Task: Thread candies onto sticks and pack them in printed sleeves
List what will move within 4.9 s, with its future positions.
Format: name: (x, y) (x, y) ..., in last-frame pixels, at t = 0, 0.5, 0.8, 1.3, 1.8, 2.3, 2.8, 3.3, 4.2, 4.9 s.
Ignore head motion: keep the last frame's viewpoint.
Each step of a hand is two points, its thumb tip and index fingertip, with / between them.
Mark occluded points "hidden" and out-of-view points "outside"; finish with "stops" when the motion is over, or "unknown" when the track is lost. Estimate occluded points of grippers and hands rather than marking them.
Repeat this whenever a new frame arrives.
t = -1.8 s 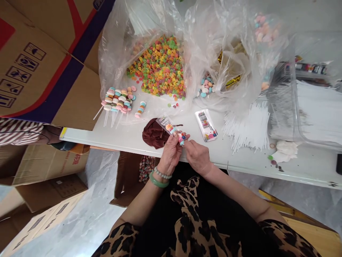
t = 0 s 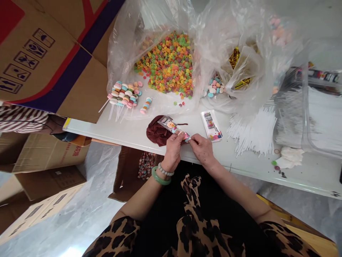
pastel candy skewer: (180, 132) (187, 128) (184, 129) (185, 132) (182, 133) (182, 133) (181, 133) (181, 132) (181, 130) (181, 128)
printed clear sleeve: (173, 126) (183, 122) (180, 125) (181, 127) (176, 128) (176, 129) (175, 128) (172, 123) (171, 124) (174, 123)
left hand: (186, 132)/(185, 135) (184, 131)/(184, 133) (186, 136)/(187, 136) (185, 138)/(186, 139) (182, 139)/(182, 142) (185, 139)/(182, 143) (191, 143)/(190, 147) (184, 130)/(183, 128) (185, 131)/(185, 131) (184, 131)/(184, 128)

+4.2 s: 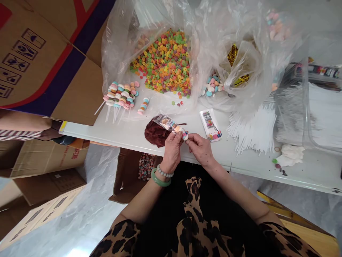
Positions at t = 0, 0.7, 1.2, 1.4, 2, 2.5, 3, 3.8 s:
pastel candy skewer: (179, 131) (179, 128) (178, 128) (173, 131) (170, 137) (174, 138) (174, 144) (192, 128)
printed clear sleeve: (169, 124) (172, 123) (174, 125) (167, 126) (165, 133) (171, 135) (169, 140) (194, 123)
left hand: (184, 131)/(184, 131) (183, 132)/(182, 128) (184, 134)/(185, 134) (177, 133)/(179, 136) (183, 146)/(180, 151) (185, 152)/(184, 152) (184, 151)/(187, 142) (194, 137)/(190, 144)
right hand: (187, 139)/(186, 141) (185, 138)/(190, 144) (188, 140)/(188, 145) (188, 146)/(187, 149) (185, 150)/(186, 154) (190, 153)/(183, 147) (183, 156)/(183, 154) (188, 122)/(190, 123)

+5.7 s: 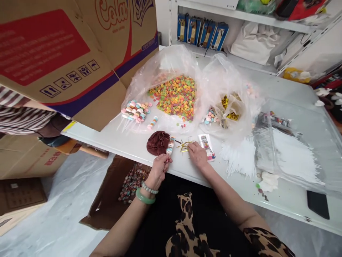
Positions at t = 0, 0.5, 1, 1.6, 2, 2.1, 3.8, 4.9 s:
pastel candy skewer: (170, 148) (169, 148) (175, 147) (184, 144) (180, 146) (179, 146) (226, 157) hidden
printed clear sleeve: (170, 146) (170, 146) (176, 145) (185, 142) (181, 143) (180, 143) (226, 154) hidden
single gold twist tie: hidden (195, 144) (199, 145) (188, 150) (180, 155) (179, 154) hidden hidden
left hand: (171, 153)/(168, 159) (168, 154)/(166, 159) (173, 154)/(171, 159) (183, 158)/(178, 161) (178, 152)/(176, 158) (177, 152)/(175, 157) (256, 171)/(252, 164) unknown
right hand: (189, 147)/(187, 148) (194, 145)/(192, 139) (199, 140)/(197, 139) (180, 156)/(178, 158) (182, 156)/(179, 153) (181, 156)/(179, 157) (225, 164)/(221, 161) (145, 149)/(147, 152)

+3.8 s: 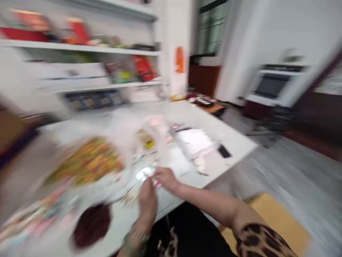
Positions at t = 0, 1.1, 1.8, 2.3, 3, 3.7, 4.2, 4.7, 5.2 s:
pastel candy skewer: (69, 207) (69, 207) (83, 211) (106, 212) (145, 186) (152, 172) (157, 164) (136, 181) (154, 169)
printed clear sleeve: hidden hidden hidden hidden hidden (147, 179) (148, 175) (126, 192) (121, 200)
right hand: (140, 185)/(143, 183) (62, 256)/(71, 255) (93, 214)/(90, 219) (116, 210)/(119, 213) (150, 189)/(153, 192) (153, 175)/(156, 181) (153, 175)/(156, 176) (135, 191)/(136, 191) (155, 173)/(157, 171)

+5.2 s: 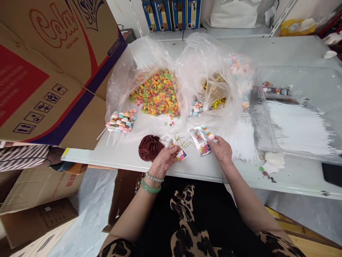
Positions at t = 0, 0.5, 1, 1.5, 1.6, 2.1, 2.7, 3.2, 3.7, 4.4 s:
pastel candy skewer: (208, 133) (191, 138) (187, 138) (181, 141) (181, 142) (179, 142) (181, 142) (179, 140) (180, 137) (181, 132)
printed clear sleeve: (174, 148) (175, 145) (175, 146) (174, 148) (171, 147) (170, 149) (173, 152) (173, 149) (172, 146) (165, 143)
left hand: (179, 146)/(177, 146) (180, 144)/(180, 146) (183, 149)/(180, 150) (173, 143)/(173, 145) (172, 144)/(171, 145) (170, 143)/(169, 146) (171, 142)/(170, 143) (179, 147)/(180, 148) (177, 144)/(179, 147) (173, 143)/(172, 147)
right hand: (211, 141)/(213, 140) (184, 153)/(186, 149) (182, 152)/(185, 151) (182, 155)/(186, 156) (182, 156)/(185, 156) (180, 157)/(184, 156) (179, 157)/(185, 155) (179, 151)/(181, 152) (179, 148)/(183, 151) (181, 143)/(184, 147)

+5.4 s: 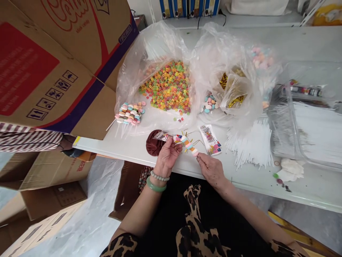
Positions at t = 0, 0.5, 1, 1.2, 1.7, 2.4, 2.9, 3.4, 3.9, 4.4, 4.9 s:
pastel candy skewer: (189, 146) (187, 150) (185, 151) (185, 148) (181, 147) (180, 145) (176, 143) (179, 145) (174, 143) (176, 146) (173, 142)
left hand: (172, 135)/(173, 139) (179, 140)/(178, 140) (180, 143)/(180, 144) (180, 145)/(179, 144) (183, 147)/(183, 147) (184, 145)/(185, 148) (175, 140)/(176, 140) (175, 140)/(177, 142) (167, 138)/(168, 141) (179, 145)/(179, 145) (186, 149)/(182, 149)
right hand: (199, 158)/(197, 161) (197, 160)/(193, 162) (190, 160)/(188, 164) (198, 157)/(194, 156) (186, 157)/(185, 160) (191, 153)/(189, 154) (189, 154)/(190, 157) (188, 151)/(189, 154) (190, 153)/(191, 156) (187, 152)/(186, 153) (190, 152)/(185, 151)

